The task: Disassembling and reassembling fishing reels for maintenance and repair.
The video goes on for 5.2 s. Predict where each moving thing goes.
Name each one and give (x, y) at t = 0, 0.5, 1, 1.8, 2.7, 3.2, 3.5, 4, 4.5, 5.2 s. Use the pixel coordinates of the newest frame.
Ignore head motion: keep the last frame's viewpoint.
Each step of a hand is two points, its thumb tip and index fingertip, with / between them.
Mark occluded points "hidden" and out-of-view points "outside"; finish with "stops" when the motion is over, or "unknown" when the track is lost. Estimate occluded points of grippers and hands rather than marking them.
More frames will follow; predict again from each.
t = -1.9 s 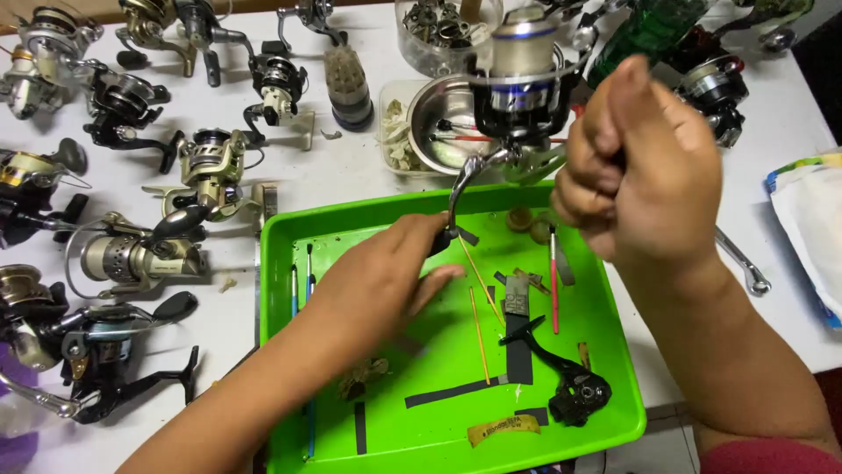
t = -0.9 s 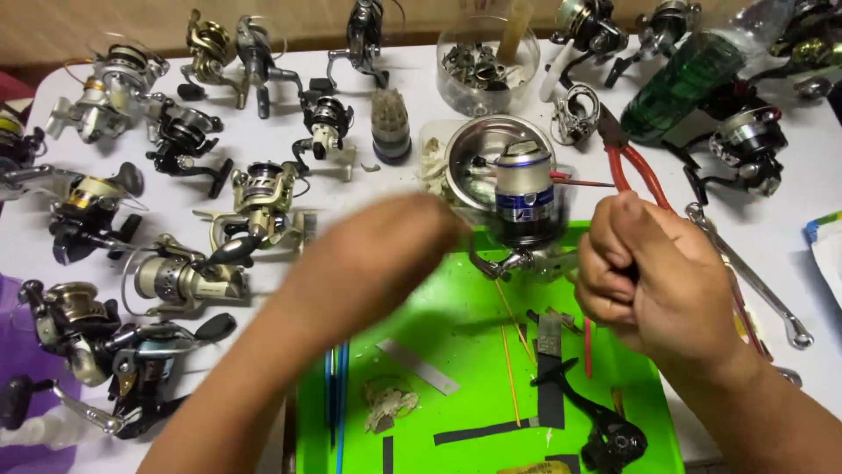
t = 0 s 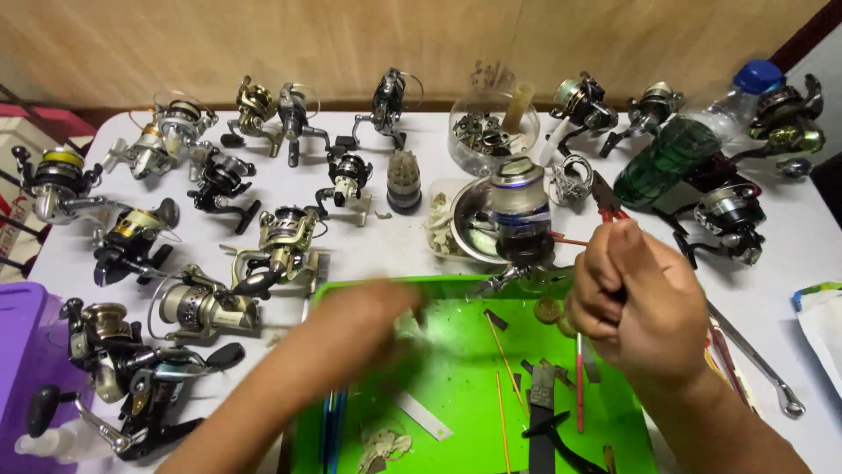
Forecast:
left hand: (394, 343)/(418, 317) (344, 298)/(353, 303) (359, 260)/(384, 261) (362, 271)/(377, 261) (445, 356)/(440, 297) (468, 377)/(479, 350) (470, 370)/(480, 359) (460, 338)/(463, 330) (459, 344)/(464, 333) (475, 307)/(483, 282)
right hand: (624, 226)/(611, 286) (628, 235)/(612, 291) (613, 244)/(604, 297) (609, 239)/(601, 292) (617, 237)/(604, 288) (605, 239)/(591, 289) (594, 241)/(585, 292) (591, 251)/(579, 302) (594, 252)/(582, 302) (590, 266)/(575, 315)

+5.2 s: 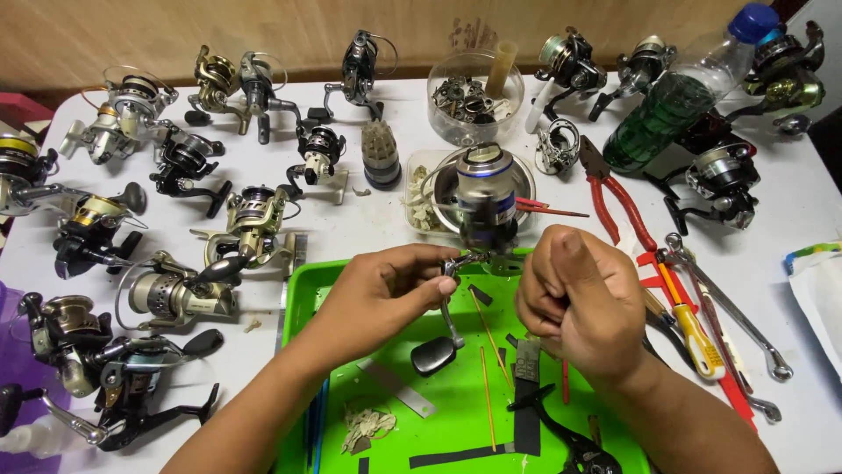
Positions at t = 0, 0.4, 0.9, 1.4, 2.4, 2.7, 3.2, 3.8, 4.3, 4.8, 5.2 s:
silver spinning reel with blue-banded spool: (488, 217) (485, 219) (434, 222) (346, 243) (368, 259) (368, 261) (377, 260) stops
small round black and chrome reel cap: hidden hidden hidden (390, 253) (401, 277) stops
left hand: (451, 286)/(461, 259) (449, 285)/(454, 260) (431, 255)/(422, 197) (354, 253)/(363, 197) (373, 274)/(392, 218) (374, 273)/(394, 227) (383, 272)/(405, 235) (391, 272)/(412, 258) (391, 272)/(410, 267) (390, 270)/(399, 272) (390, 267)/(405, 254)
right hand: (566, 240)/(553, 292) (565, 241)/(553, 295) (490, 268)/(502, 318) (404, 298)/(416, 281) (406, 291)/(408, 262) (412, 288)/(407, 245) (420, 296)/(395, 241) (425, 291)/(396, 236) (429, 292)/(395, 234) (425, 292)/(394, 233) (410, 279)/(395, 232)

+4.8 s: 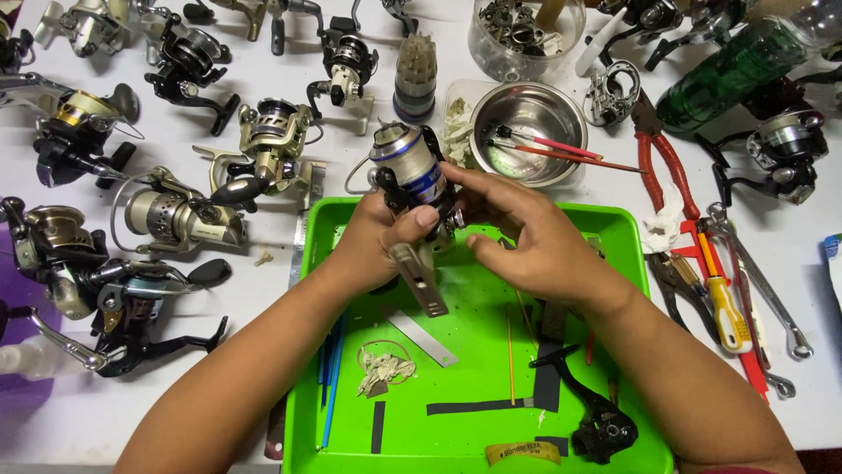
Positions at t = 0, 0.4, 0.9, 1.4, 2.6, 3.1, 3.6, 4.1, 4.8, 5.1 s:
left hand: (432, 212)/(437, 216) (432, 208)/(444, 196) (431, 209)/(441, 196) (422, 214)/(438, 185) (430, 219)/(443, 200) (437, 224)/(439, 198) (433, 217)/(430, 187) (446, 226)/(436, 185) (446, 219)/(433, 178) (446, 222)/(432, 177)
right hand: (472, 239)/(445, 168) (461, 222)/(446, 168) (460, 238)/(445, 170) (487, 245)/(444, 175) (458, 242)/(448, 174) (464, 222)/(463, 204) (476, 211)/(468, 195) (462, 228)/(460, 207) (469, 225)/(467, 204) (471, 222)/(471, 192)

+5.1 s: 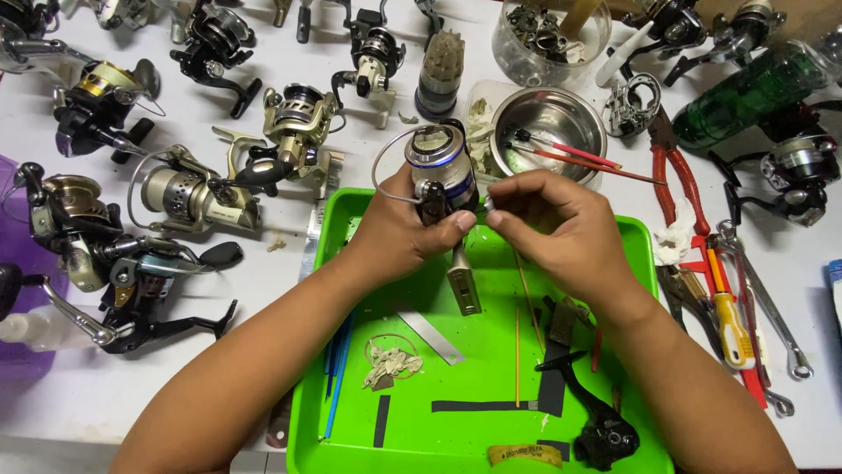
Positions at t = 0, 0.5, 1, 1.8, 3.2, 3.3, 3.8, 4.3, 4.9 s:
silver spinning reel with blue-banded spool: (443, 194) (406, 161) (427, 163) (502, 157) (496, 153) (493, 153) (480, 158) (479, 156) (525, 139)
small round black and chrome reel cap: (489, 204) (483, 265) (485, 290) stops
left hand: (466, 216)/(454, 171) (384, 142)/(449, 149) (413, 153)/(453, 162) (477, 201)/(482, 165) (459, 188)/(458, 141) (460, 193)/(456, 135) (464, 191)/(459, 132) (457, 186)/(465, 133) (477, 201)/(487, 164)
right hand: (492, 218)/(494, 188) (492, 269)/(475, 259) (499, 260)/(501, 178) (493, 203)/(528, 137) (488, 221)/(496, 175) (485, 223)/(489, 176) (486, 230)/(473, 191) (487, 229)/(480, 193) (507, 199)/(554, 129)

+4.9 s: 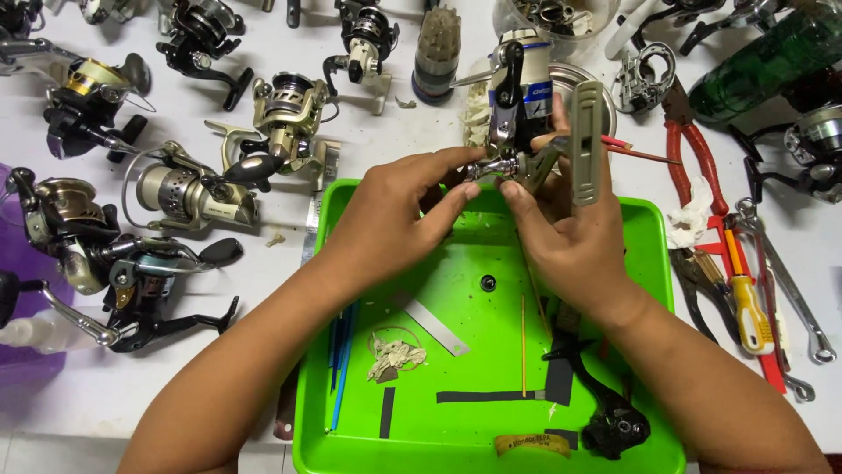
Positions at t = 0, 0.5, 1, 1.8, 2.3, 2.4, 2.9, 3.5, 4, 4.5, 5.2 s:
silver spinning reel with blue-banded spool: (524, 125) (530, 123) (472, 145) (349, 190) (384, 202) (397, 199) (412, 178) (395, 176) stops
left hand: (474, 193)/(484, 154) (478, 191)/(486, 155) (461, 167)/(462, 127) (296, 171)/(380, 160) (365, 192)/(408, 178) (383, 184)/(424, 210) (402, 172)/(435, 181) (388, 160)/(429, 168) stops
right hand: (507, 190)/(555, 112) (510, 186)/(548, 122) (481, 222)/(490, 193) (416, 259)/(418, 253) (467, 219)/(449, 206) (479, 231)/(474, 221) (526, 245)/(524, 238) (504, 276)/(490, 269) (497, 285)/(484, 277) stops

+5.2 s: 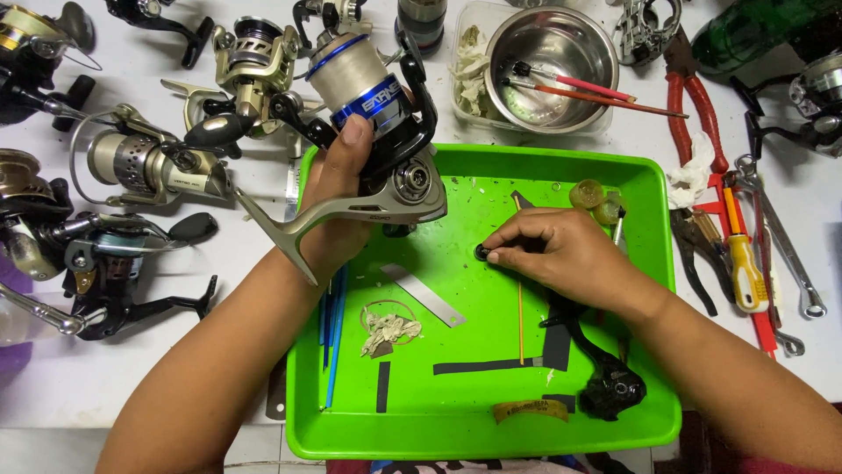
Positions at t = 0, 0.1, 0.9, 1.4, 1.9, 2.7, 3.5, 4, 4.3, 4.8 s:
silver spinning reel with blue-banded spool: (379, 136) (379, 136) (382, 140) (382, 142) (374, 135) (402, 160) (414, 165) stops
small round black and chrome reel cap: (482, 252) (482, 252) (482, 252) (482, 252) (482, 252) (513, 165) (462, 200) (460, 190) stops
left hand: (366, 108)/(416, 127) (364, 107)/(415, 126) (358, 116)/(412, 134) (357, 116)/(414, 133) (355, 121)/(414, 133) (416, 159)/(412, 121) (428, 162)/(430, 132) (437, 164)/(425, 117) (443, 169)/(431, 134) (448, 170)/(433, 135)
right hand: (496, 254)/(485, 245) (494, 255)/(484, 245) (484, 259)/(480, 244) (484, 252)/(481, 250) (527, 256)/(522, 180) (515, 180)/(493, 132) (464, 212)/(456, 185) (472, 198)/(466, 180) (466, 195)/(462, 178) (467, 191)/(468, 176)

